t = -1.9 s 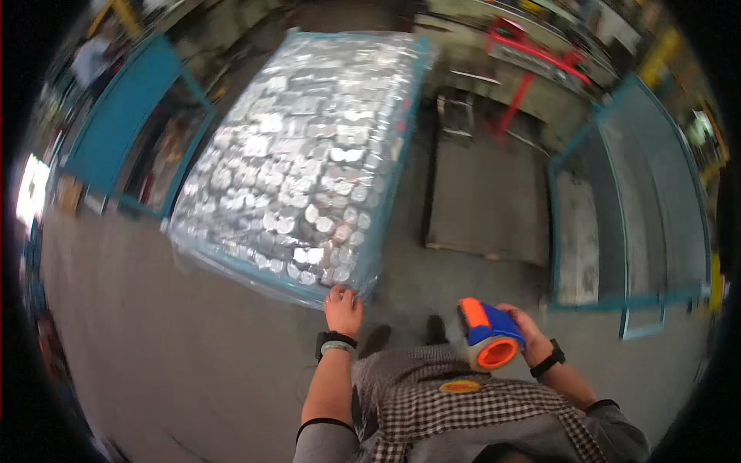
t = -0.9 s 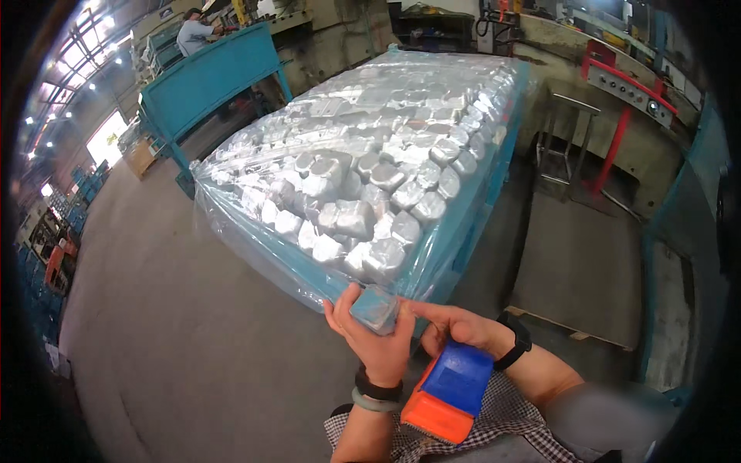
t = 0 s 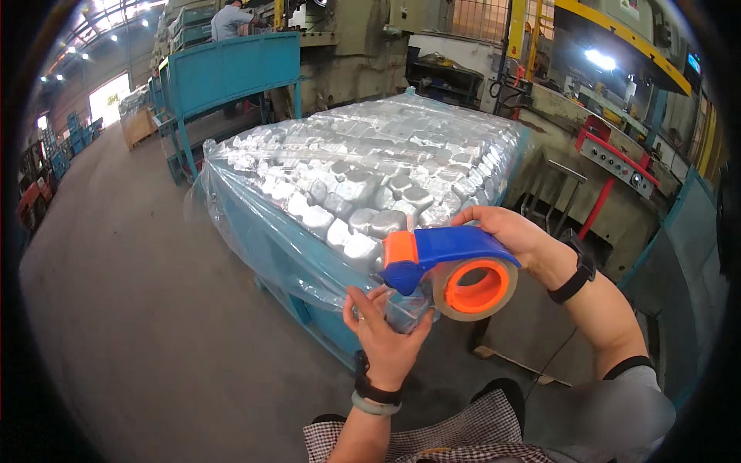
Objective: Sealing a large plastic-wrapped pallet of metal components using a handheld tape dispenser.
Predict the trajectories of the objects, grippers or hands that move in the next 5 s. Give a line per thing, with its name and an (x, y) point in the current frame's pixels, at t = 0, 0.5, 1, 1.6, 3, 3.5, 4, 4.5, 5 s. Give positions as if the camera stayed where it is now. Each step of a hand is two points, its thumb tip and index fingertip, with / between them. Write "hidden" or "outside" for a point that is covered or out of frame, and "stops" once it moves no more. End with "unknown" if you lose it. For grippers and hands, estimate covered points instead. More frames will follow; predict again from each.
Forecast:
blue and orange tape dispenser: (454, 266) (450, 271) (486, 238) (476, 388) (303, 292) (312, 292) (341, 323) (347, 253) (369, 227)
left hand: (428, 314)/(348, 283) (432, 312)/(392, 293) (418, 318)/(384, 289) (413, 326)/(379, 293) (383, 309)/(376, 284) (395, 299)/(405, 286) (411, 303)/(410, 295) (409, 302)/(413, 292) (389, 311)/(380, 296)
right hand: (472, 231)/(453, 228) (469, 230)/(444, 226) (488, 201)/(471, 200) (478, 376)/(464, 373) (276, 324)/(263, 306) (221, 311)/(222, 300) (292, 320)/(290, 317) (303, 245)/(309, 234) (326, 212)/(343, 206)

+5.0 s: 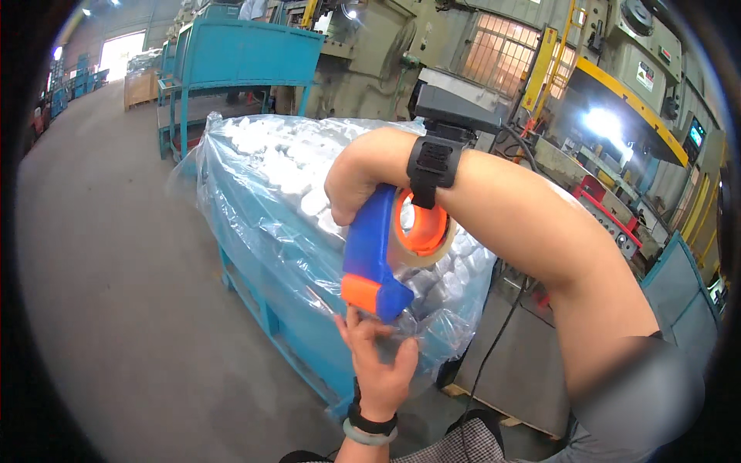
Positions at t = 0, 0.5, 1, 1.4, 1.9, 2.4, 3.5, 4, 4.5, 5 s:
blue and orange tape dispenser: (391, 245) (395, 255) (491, 252) (519, 343) outside (293, 432) (225, 343) (237, 318) (337, 193) (473, 206)
left hand: (406, 340)/(400, 323) (448, 358)/(412, 324) (434, 362)/(400, 333) (427, 366)/(385, 329) (401, 367)/(381, 317) outside (211, 383)/(182, 339) (207, 349)/(203, 319) (303, 223)/(314, 194) (431, 207)/(453, 212)
right hand: (345, 219)/(366, 217) (346, 217)/(362, 210) (487, 214)/(457, 228) (514, 317)/(492, 323) outside/(372, 458) (322, 462)/(310, 446) (394, 360)/(445, 305) (409, 368)/(444, 311) (413, 368)/(440, 311) (553, 280)/(515, 249)

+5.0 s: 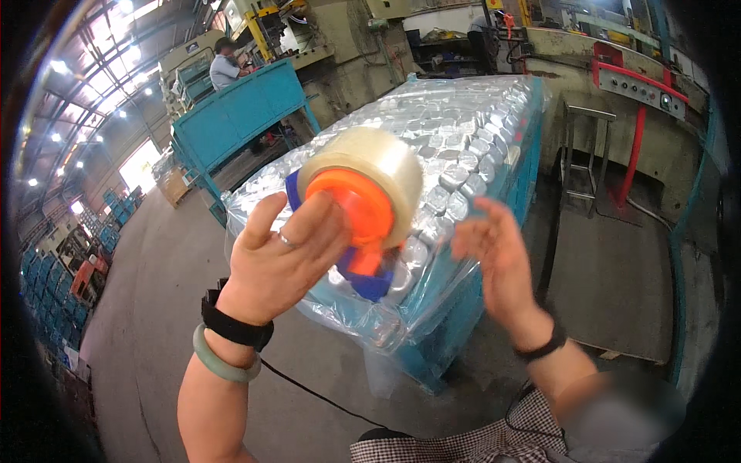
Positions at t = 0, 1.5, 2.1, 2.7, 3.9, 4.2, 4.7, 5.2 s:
blue and orange tape dispenser: (359, 206) (467, 369) (448, 428) (443, 393) (440, 434) (489, 417) (506, 391) (547, 345)
left hand: (311, 234)/(329, 229) (405, 347)/(411, 318) (395, 385)/(417, 355) (394, 384)/(421, 359) (406, 382)/(429, 360) (410, 414)/(430, 402) (415, 355)/(366, 349) (305, 319)/(291, 310)
right hand: (505, 238)/(475, 203) (525, 346)/(460, 355) (464, 442)/(459, 408) (457, 392)/(460, 370) (449, 414)/(444, 406) (508, 405)/(492, 396) (520, 377)/(506, 367) (558, 315)/(539, 316)

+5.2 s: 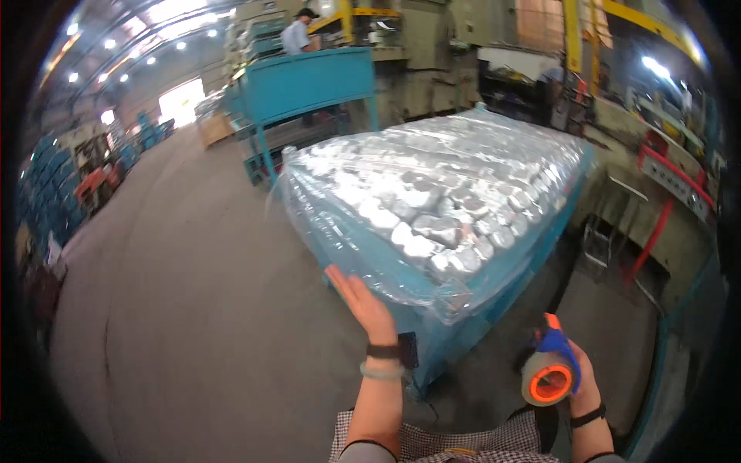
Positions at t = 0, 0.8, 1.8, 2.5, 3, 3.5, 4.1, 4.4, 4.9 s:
blue and orange tape dispenser: (551, 366) (555, 363) (333, 364) (239, 350) (278, 247) (276, 294) (322, 311) (332, 309) (345, 299)
clear plastic cover sheet: (434, 197) (424, 199) (429, 206) (429, 206) (429, 206) (433, 202) (457, 167) (462, 156) (469, 149)
left hand: (356, 284)/(337, 273) (353, 287)/(363, 286) (360, 394)/(344, 365) (216, 379)/(228, 364) (258, 262)/(266, 259) (259, 300)/(270, 298) (310, 321)/(316, 315) (321, 318)/(327, 314) (333, 308)/(340, 306)
right hand: (566, 342)/(551, 339) (576, 349)/(561, 346) (371, 370)/(364, 346) (270, 296)/(273, 298) (347, 192)/(349, 197) (332, 240)/(328, 237) (339, 264)/(332, 258) (348, 262)/(341, 255) (351, 244)/(344, 239)

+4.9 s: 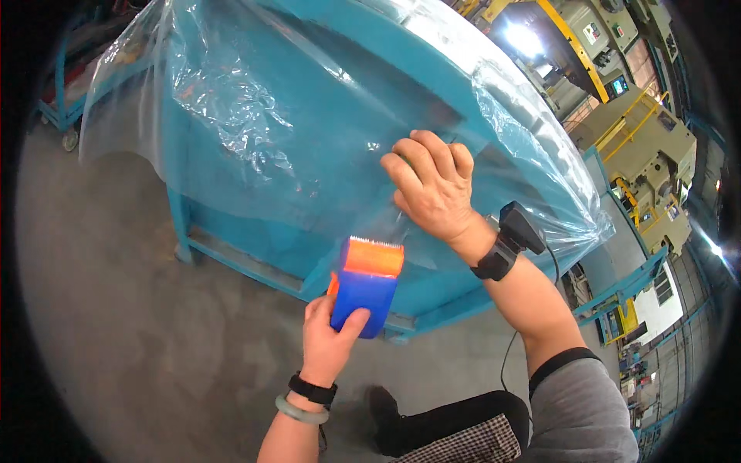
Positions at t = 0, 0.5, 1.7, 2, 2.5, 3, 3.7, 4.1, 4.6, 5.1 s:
blue and orange tape dispenser: (365, 285) (334, 330) (326, 312) (319, 320) (328, 369) (276, 434) hidden hidden (675, 328) (660, 248)
clear plastic cover sheet: (440, 52) (440, 57) (356, 119) (351, 126) (340, 102) stops
left hand: (363, 313)/(346, 300) (335, 346)/(323, 340) (333, 295)/(308, 325) (320, 292)/(307, 312) (331, 346)/(312, 363) (274, 429)/(272, 450) unknown
right hand: (403, 176)/(393, 166) (395, 184)/(381, 174) (358, 271)/(339, 261) (345, 260)/(331, 241) (337, 287)/(320, 261) (344, 314)/(328, 298) (552, 460)/(536, 459) (671, 372)/(663, 371) (672, 342)/(667, 339) (663, 269)/(656, 255)

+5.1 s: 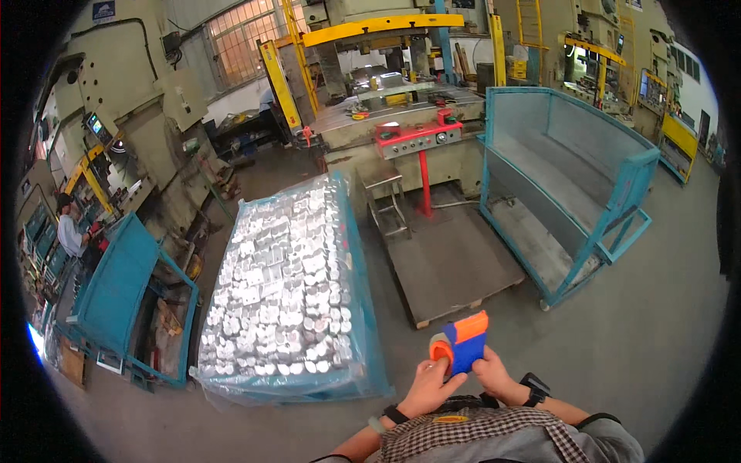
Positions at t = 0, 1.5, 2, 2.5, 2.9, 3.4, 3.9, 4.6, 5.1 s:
blue and orange tape dispenser: (461, 343) (407, 195) (396, 203) (395, 195) (406, 191) (408, 192) (362, 170) (354, 182) (349, 193)
clear plastic cover sheet: (281, 289) (281, 289) (281, 289) (270, 245) (295, 210) (314, 168) stops
left hand: (462, 377)/(451, 365) (356, 188)/(356, 191) (333, 181)/(332, 182) (338, 188)/(337, 187) (352, 186)/(352, 188) (376, 174)/(373, 177) (336, 190)/(325, 180) (335, 190)/(330, 184) (332, 190)/(338, 183)
right hand: (471, 364)/(462, 347) (416, 189)/(408, 191) (403, 197)/(400, 203) (400, 189)/(396, 194) (411, 178)/(412, 191) (414, 178)/(414, 190) (365, 161)/(358, 171) (360, 175)/(351, 178) (349, 189)/(343, 192)

